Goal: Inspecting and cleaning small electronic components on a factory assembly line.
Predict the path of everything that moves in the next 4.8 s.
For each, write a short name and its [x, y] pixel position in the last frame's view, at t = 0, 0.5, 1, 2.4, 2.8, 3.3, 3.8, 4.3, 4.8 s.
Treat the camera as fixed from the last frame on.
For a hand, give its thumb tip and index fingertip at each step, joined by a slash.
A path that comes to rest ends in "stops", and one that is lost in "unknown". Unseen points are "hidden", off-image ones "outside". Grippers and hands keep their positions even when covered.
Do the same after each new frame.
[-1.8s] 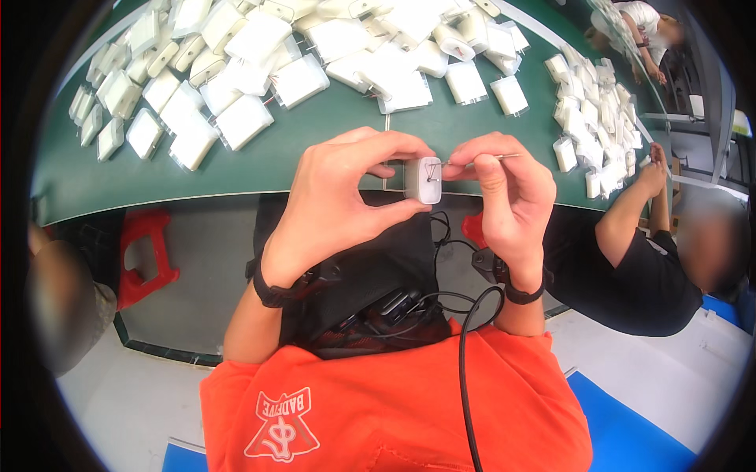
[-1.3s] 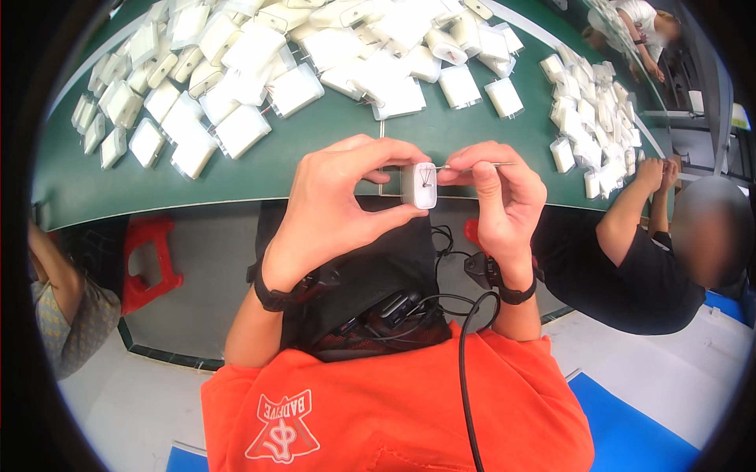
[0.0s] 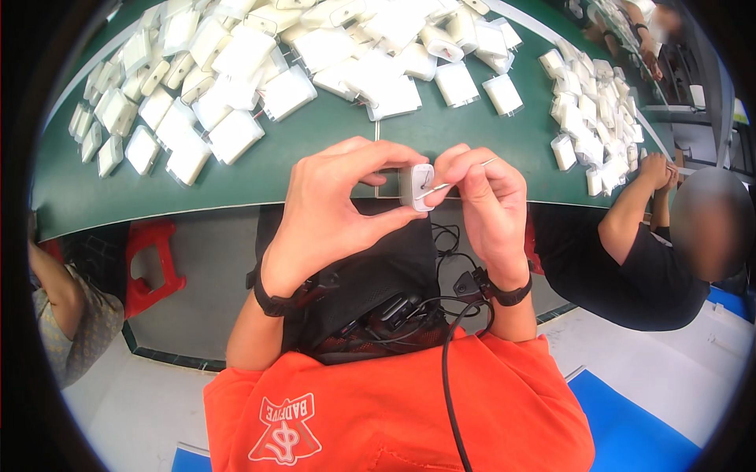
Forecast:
thin metal pick tool: [456, 181] [477, 179] [475, 185] [470, 189] [469, 189] [458, 180] [465, 167] [471, 155] [478, 169]
right hand: [477, 160]/[448, 167] [477, 176]/[462, 172] [473, 182]/[457, 175] [455, 186]/[447, 181] [454, 186]/[444, 181] [445, 184]/[436, 179] [483, 163]/[469, 158] [430, 181]/[437, 167] [454, 163]/[450, 157]

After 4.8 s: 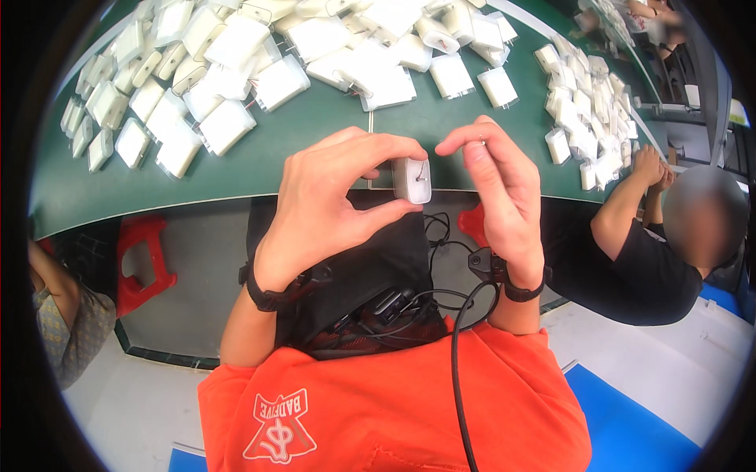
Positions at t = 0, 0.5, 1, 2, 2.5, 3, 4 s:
thin metal pick tool: [474, 160] [482, 175] [477, 178] [465, 170] [472, 172] stops
right hand: [449, 154]/[445, 149] [475, 171]/[460, 168] [474, 172]/[456, 170] [453, 168]/[454, 166] [460, 163]/[460, 167] [453, 164]/[455, 167] [461, 173]/[452, 173]

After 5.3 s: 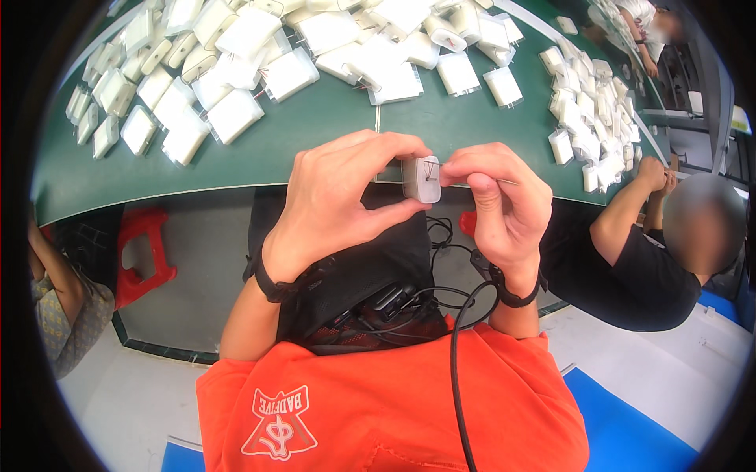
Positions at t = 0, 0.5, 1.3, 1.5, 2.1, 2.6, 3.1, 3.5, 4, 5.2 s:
white charger with wires: [422, 179] [424, 181] [433, 203] [537, 239] outside outside outside outside hidden hidden
white charger with wires: hidden hidden hidden hidden hidden hidden [583, 33] [616, 29] [436, 137] [428, 144]
left hand: [412, 194]/[421, 151] [412, 196]/[417, 152] [409, 195]/[419, 151] [427, 213]/[428, 149] [404, 175]/[405, 134] [406, 178]/[408, 152] [397, 162]/[397, 139] [402, 157]/[404, 133] [434, 175]/[449, 106] [426, 173]/[430, 119]
right hand: [456, 171]/[452, 167] [450, 161]/[447, 166] [525, 123]/[499, 138] [443, 176]/[424, 149] outside/[577, 9] [585, 48]/[591, 54] [585, 41]/[583, 48] [614, 43]/[608, 29] [425, 192]/[435, 117] [441, 132]/[441, 126]

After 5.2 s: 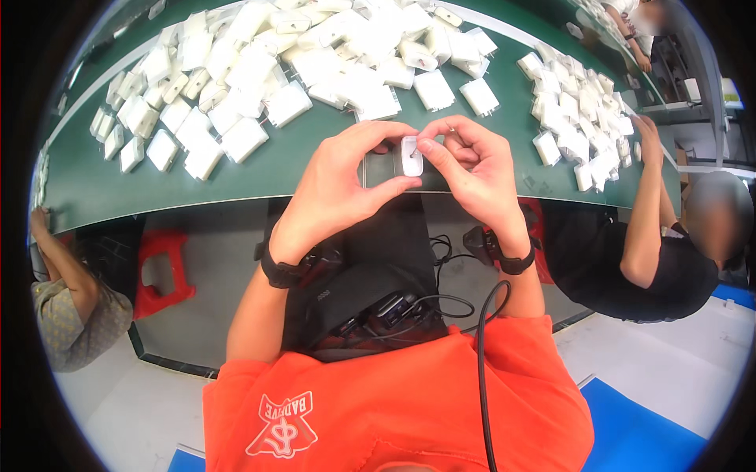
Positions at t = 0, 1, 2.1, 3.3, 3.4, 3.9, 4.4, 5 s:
thin metal pick tool: hidden [474, 130] [456, 136] [454, 140] [455, 140] [482, 129] [459, 151] [465, 133]
right hand: [422, 144]/[421, 139] [457, 129]/[448, 128] [443, 135]/[436, 130] [445, 135]/[440, 135] [440, 140]/[438, 140] [469, 116]/[464, 125] [430, 165]/[429, 153] [436, 145]/[441, 128]

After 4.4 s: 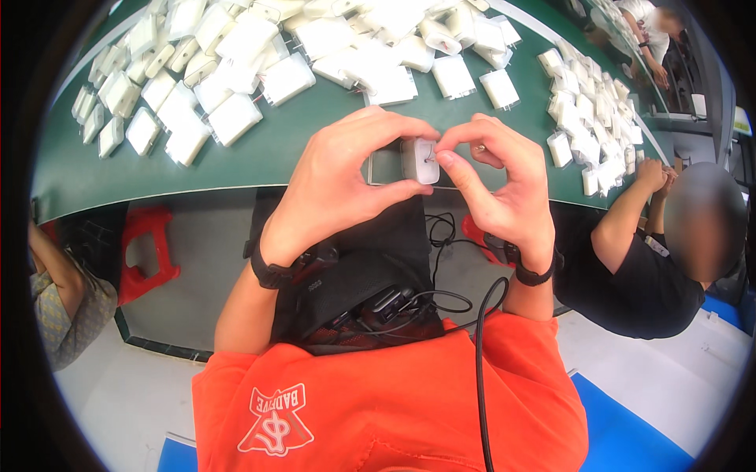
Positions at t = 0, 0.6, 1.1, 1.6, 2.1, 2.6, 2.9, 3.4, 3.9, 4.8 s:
thin metal pick tool: [480, 147] [486, 127] [489, 130] [476, 131] [475, 133] [476, 133] [475, 133] [459, 128] [477, 138] [456, 121]
right hand: [445, 159]/[446, 147] [452, 137]/[460, 119] [475, 123]/[468, 118] [465, 126]/[460, 122] [465, 125]/[458, 124] [466, 126]/[461, 128] [461, 130]/[459, 132] [440, 133]/[441, 130] [478, 131]/[457, 135] [450, 117]/[443, 120]

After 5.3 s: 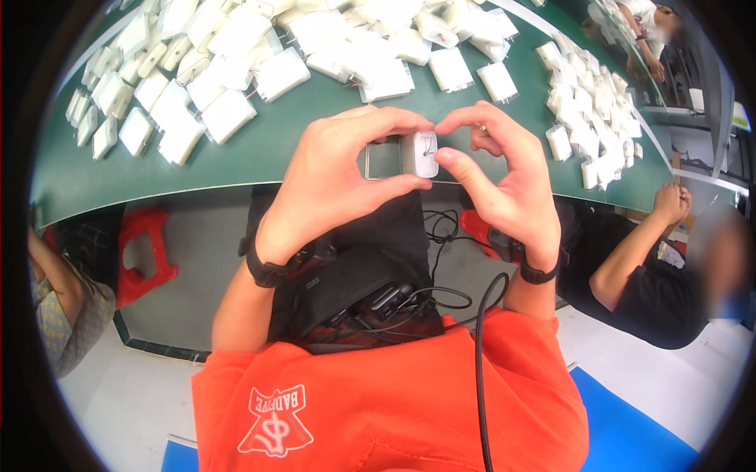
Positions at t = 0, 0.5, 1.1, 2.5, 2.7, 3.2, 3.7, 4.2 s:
white charger with wires: [421, 155] [422, 158] [422, 158] [422, 157] [422, 156] [417, 157] outside outside
thin metal pick tool: [481, 127] [478, 127] [475, 127] [466, 135] hidden hidden hidden hidden
left hand: [420, 180]/[426, 126] [425, 187]/[424, 127] [422, 185]/[422, 126] [420, 183]/[421, 125] [421, 181]/[420, 123] [415, 187]/[418, 124] [416, 174]/[408, 110] [409, 169]/[405, 132]
right hand: [451, 149]/[453, 136] [436, 138]/[445, 130] [475, 119]/[455, 120] [443, 135]/[443, 129] [439, 114]/[438, 116] [443, 116]/[424, 115] outside outside

